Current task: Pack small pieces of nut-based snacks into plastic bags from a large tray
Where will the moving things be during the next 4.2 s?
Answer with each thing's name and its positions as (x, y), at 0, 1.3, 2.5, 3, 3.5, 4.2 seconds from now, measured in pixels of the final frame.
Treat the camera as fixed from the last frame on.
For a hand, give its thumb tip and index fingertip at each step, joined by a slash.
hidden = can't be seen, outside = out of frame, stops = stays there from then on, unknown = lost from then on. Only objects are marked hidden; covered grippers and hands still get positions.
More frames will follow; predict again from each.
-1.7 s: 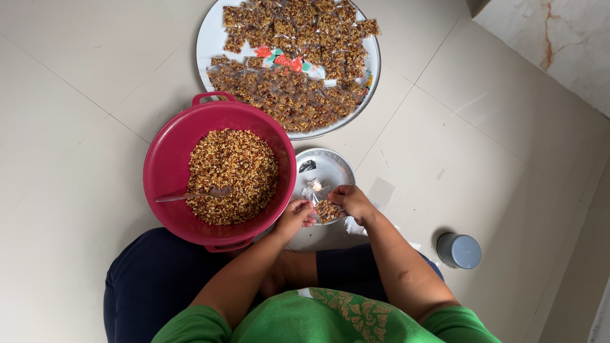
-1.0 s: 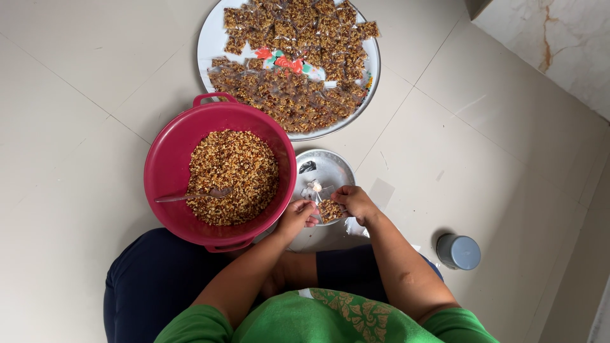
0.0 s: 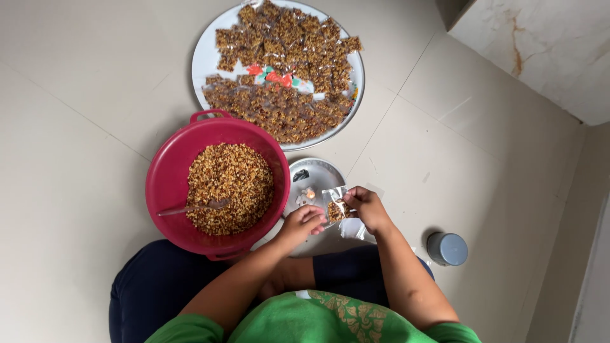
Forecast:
small clear plastic bag of nut snack: (337, 208) (317, 244) (313, 230) (313, 240) (314, 225) (305, 220)
left hand: (324, 216)/(323, 211) (317, 214)/(320, 209) (313, 235)/(310, 231) (311, 231)/(309, 230) (317, 242)/(310, 239) (307, 223)/(302, 223)
right hand: (344, 195)/(344, 198) (325, 231)/(326, 236) (314, 243)/(323, 237) (314, 237)/(324, 236) (308, 232)/(317, 230) (311, 237)/(318, 238)

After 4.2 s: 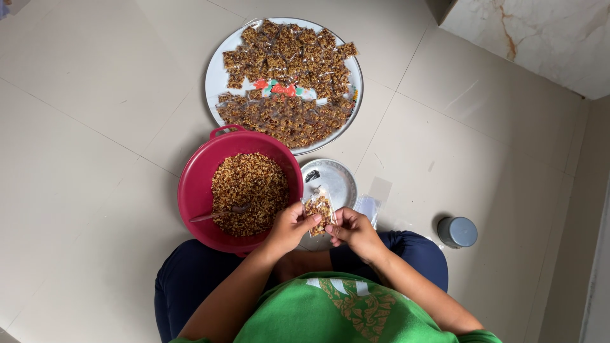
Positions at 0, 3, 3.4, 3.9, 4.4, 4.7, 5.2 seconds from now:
small clear plastic bag of nut snack: hidden (353, 111) (350, 194) (337, 222) (341, 233) (338, 236) (337, 239)
left hand: (320, 214)/(316, 216) (206, 235)/(204, 223) (320, 236)/(310, 180) (348, 236)/(346, 208) (339, 221)/(344, 218) (342, 220)/(342, 217) (337, 220)/(338, 218)
right hand: (325, 227)/(332, 227) (365, 105)/(363, 102) (363, 181)/(351, 180) (352, 219)/(353, 212) (356, 223)/(359, 226) (344, 227)/(347, 219) (337, 218)/(340, 215)

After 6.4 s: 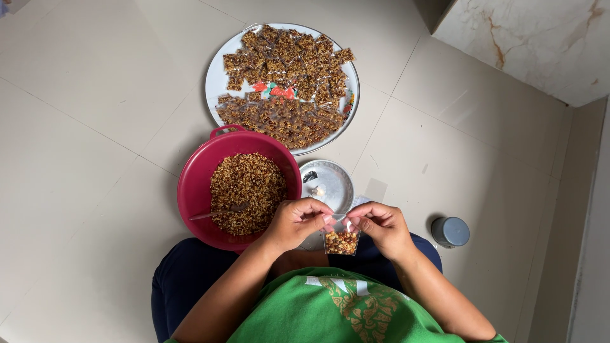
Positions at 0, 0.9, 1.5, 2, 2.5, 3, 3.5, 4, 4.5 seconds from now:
small clear plastic bag of nut snack: (341, 239) (335, 230) (336, 225) (331, 232) (333, 232) (337, 235) (333, 232) (341, 227) (336, 231)
left hand: (328, 218)/(331, 214) (329, 216)/(331, 216) (332, 218)/(334, 223) (331, 219)/(332, 221) (332, 222)/(335, 224) (337, 223)/(338, 226) (329, 223)/(333, 224) (332, 226)/(326, 234) (322, 228)/(323, 228)
right hand: (351, 219)/(349, 215) (347, 228)/(345, 226) (338, 222)/(339, 222) (352, 221)/(356, 221) (339, 222)/(343, 224) (343, 223)/(345, 222) (354, 219)/(360, 218) (348, 231)/(353, 233) (332, 214)/(333, 213)

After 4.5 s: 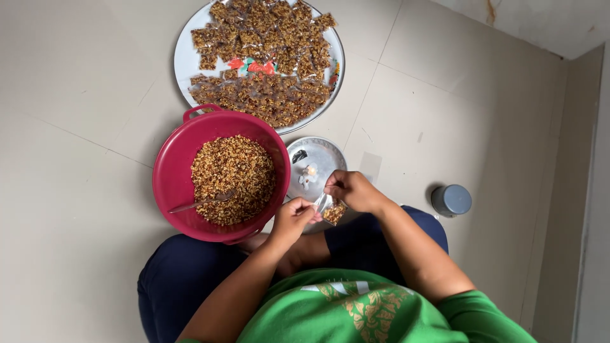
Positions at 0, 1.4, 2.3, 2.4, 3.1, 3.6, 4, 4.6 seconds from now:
small clear plastic bag of nut snack: (333, 211) (325, 194) (323, 194) (323, 194) (325, 192) (326, 188) stops
left hand: (316, 209)/(318, 209) (311, 197)/(310, 199) (308, 195)/(307, 198) (308, 195)/(307, 198) (309, 192)/(308, 195) (310, 187)/(310, 191) stops
right hand: (326, 193)/(327, 191) (317, 180)/(324, 170) (310, 181)/(319, 173) (310, 181)/(319, 173) (313, 177)/(323, 169) stops

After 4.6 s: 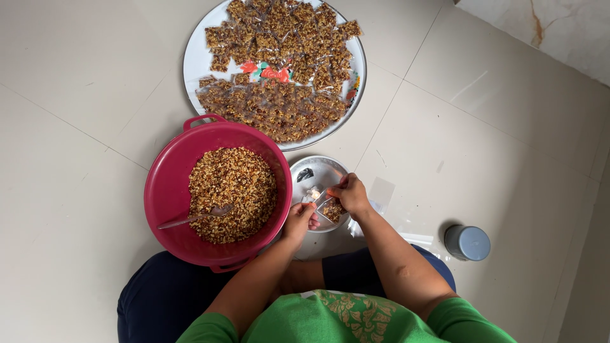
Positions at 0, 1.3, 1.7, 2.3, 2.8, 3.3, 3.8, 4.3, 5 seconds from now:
small clear plastic bag of nut snack: (332, 209) (334, 236) (331, 232) (330, 253) (332, 257) (322, 240) (325, 231) (322, 220) (319, 220)
left hand: (315, 205)/(314, 208) (318, 226)/(318, 227) (312, 226)/(314, 226) (323, 240)/(324, 241) (326, 245)/(323, 249) (325, 227)/(326, 226) (323, 214)/(322, 212) (316, 204)/(314, 205) (309, 201)/(308, 203)
right hand: (321, 194)/(334, 188) (321, 219)/(325, 216) (346, 197)/(340, 207) unknown

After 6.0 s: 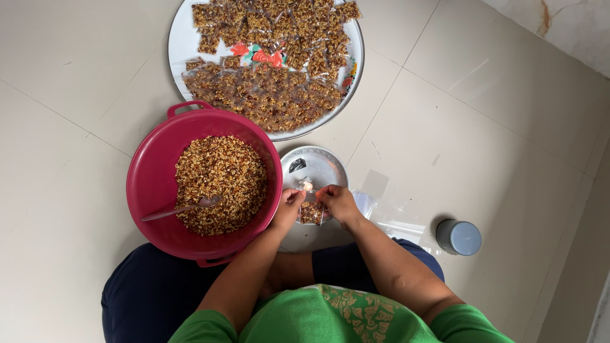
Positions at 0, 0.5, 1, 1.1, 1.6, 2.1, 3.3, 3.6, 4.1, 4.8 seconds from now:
small clear plastic bag of nut snack: (312, 210) (315, 211) (318, 210) (317, 210) (314, 211) (311, 213) (328, 214) (330, 214) (323, 218) (321, 217)
left hand: (304, 192)/(302, 193) (310, 194)/(309, 194) (312, 193)/(310, 193) (310, 193)/(309, 194) (306, 194)/(305, 196) (302, 196)/(301, 199) (317, 205)/(315, 202) (302, 199)/(304, 192) (314, 206)/(315, 203) (308, 201)/(309, 202)
right hand: (317, 193)/(316, 196) (322, 194)/(321, 197) (324, 194)/(324, 198) (324, 193)/(323, 197) (319, 193)/(320, 196) (314, 194)/(317, 198) (328, 197)/(326, 198) (330, 198)/(327, 199) (324, 204)/(322, 206) (317, 201)/(316, 202)

